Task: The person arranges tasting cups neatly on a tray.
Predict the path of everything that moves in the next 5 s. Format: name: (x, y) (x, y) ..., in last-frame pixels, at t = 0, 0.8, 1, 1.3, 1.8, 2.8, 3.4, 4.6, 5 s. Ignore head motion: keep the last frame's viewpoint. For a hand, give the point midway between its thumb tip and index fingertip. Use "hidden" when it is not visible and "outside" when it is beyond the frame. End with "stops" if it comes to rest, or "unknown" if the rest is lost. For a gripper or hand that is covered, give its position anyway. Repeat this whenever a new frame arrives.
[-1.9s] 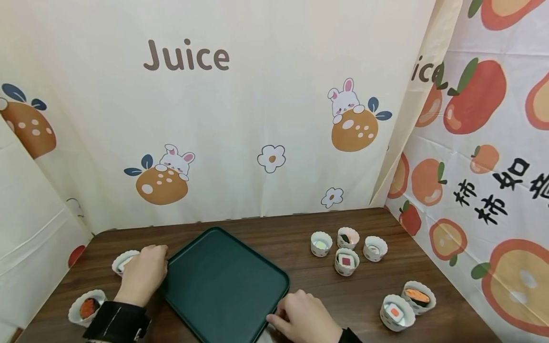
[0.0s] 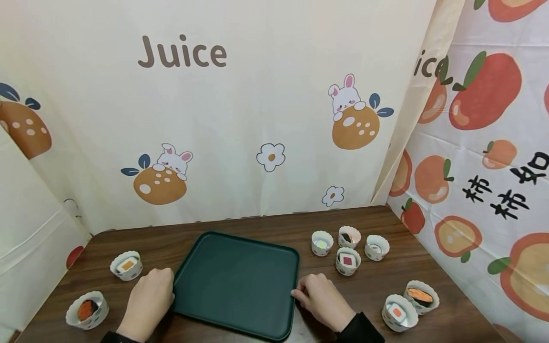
dark green tray: (238, 281) (246, 284) (248, 284) stops
left hand: (165, 291) (171, 324) (173, 330) (175, 332) (179, 335) (142, 271) (122, 266) (128, 265) (134, 262)
right hand: (296, 302) (306, 283) (308, 282) (308, 282) (312, 281) (311, 278) stops

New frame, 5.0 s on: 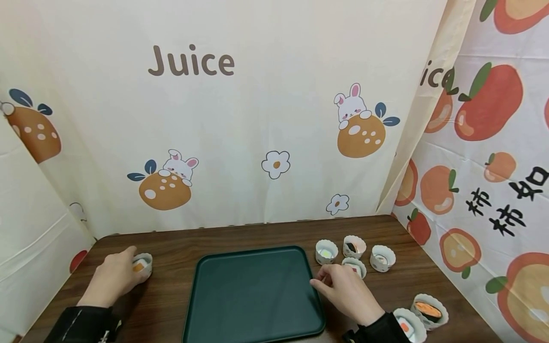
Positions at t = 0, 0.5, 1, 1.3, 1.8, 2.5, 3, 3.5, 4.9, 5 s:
paper cup with yellow-centered square sushi: (140, 267) (163, 263) (197, 272) (215, 279) (250, 292) (262, 298) (266, 296) (268, 296) (251, 278) (246, 275)
left hand: (137, 267) (161, 263) (200, 275) (220, 283) (253, 297) (267, 302) (263, 299) (261, 298) (210, 268) (201, 265)
right hand: (314, 286) (313, 286) (308, 280) (300, 277) (281, 289) (269, 298) (268, 299) (264, 299) (244, 281) (241, 278)

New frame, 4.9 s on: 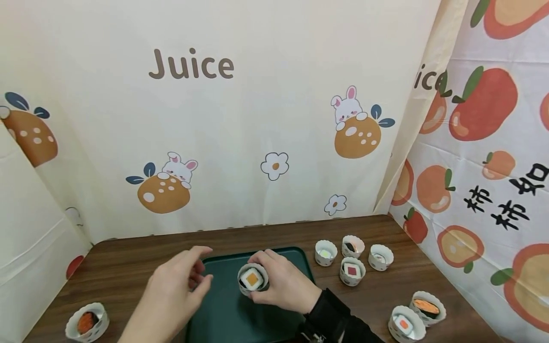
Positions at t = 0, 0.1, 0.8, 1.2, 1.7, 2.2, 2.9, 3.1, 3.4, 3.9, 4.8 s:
paper cup with yellow-centered square sushi: (252, 279) (248, 276) (220, 266) (212, 267) stops
left hand: (213, 269) (203, 267) (181, 260) (177, 258) (178, 259) (181, 260) (185, 260) (186, 261) (187, 261) (191, 264) (198, 267)
right hand: (246, 282) (242, 279) (217, 270) (209, 270) (208, 269) (206, 268) (205, 266) (205, 266) (206, 266) (213, 260) (251, 253)

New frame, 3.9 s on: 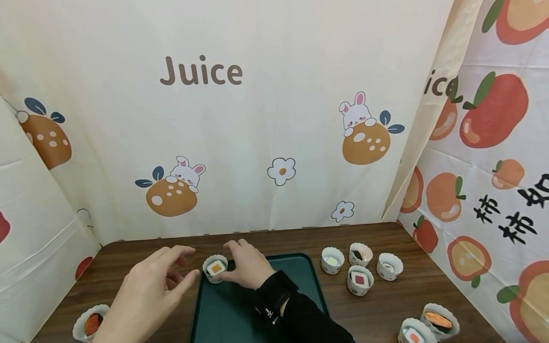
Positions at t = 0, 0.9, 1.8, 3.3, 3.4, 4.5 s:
left hand: (196, 267) (204, 271) (228, 286) (173, 290) (146, 290) unknown
right hand: (218, 264) (257, 258) (297, 282) (303, 298) stops

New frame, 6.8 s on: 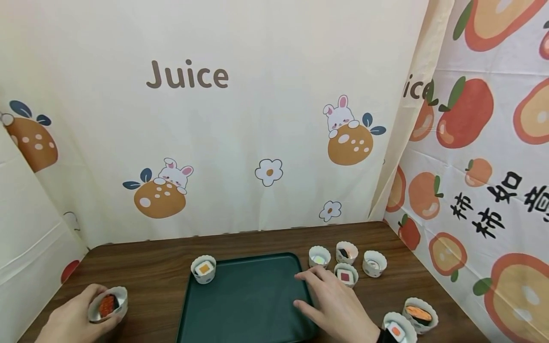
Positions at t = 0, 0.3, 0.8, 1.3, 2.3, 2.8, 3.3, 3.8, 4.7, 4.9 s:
paper cup with red roe sushi: (108, 305) (126, 300) (158, 298) (188, 298) (251, 307) (266, 309) (271, 306) (271, 307) (276, 306) (277, 306)
left hand: (110, 312) (129, 307) (162, 304) (195, 305) (257, 315) (270, 318) (272, 318) (272, 317) (266, 317) (267, 316)
right hand: (294, 294) (292, 295) (290, 295) (291, 293) (286, 295) (282, 301) (276, 308) (272, 308) (268, 308) (268, 307)

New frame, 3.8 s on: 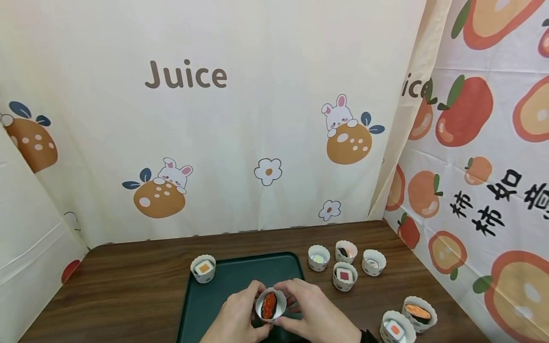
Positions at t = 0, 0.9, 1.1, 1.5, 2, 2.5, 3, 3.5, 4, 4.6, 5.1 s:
paper cup with red roe sushi: (270, 306) (275, 305) (276, 305) (276, 302) (265, 287) (249, 274) (237, 268) (230, 265) stops
left hand: (271, 316) (265, 316) (266, 315) (265, 313) (244, 301) (210, 277) (187, 267) (185, 265) (187, 266) stops
right hand: (271, 307) (267, 307) (267, 306) (267, 304) (256, 289) (242, 276) (229, 270) (223, 267) stops

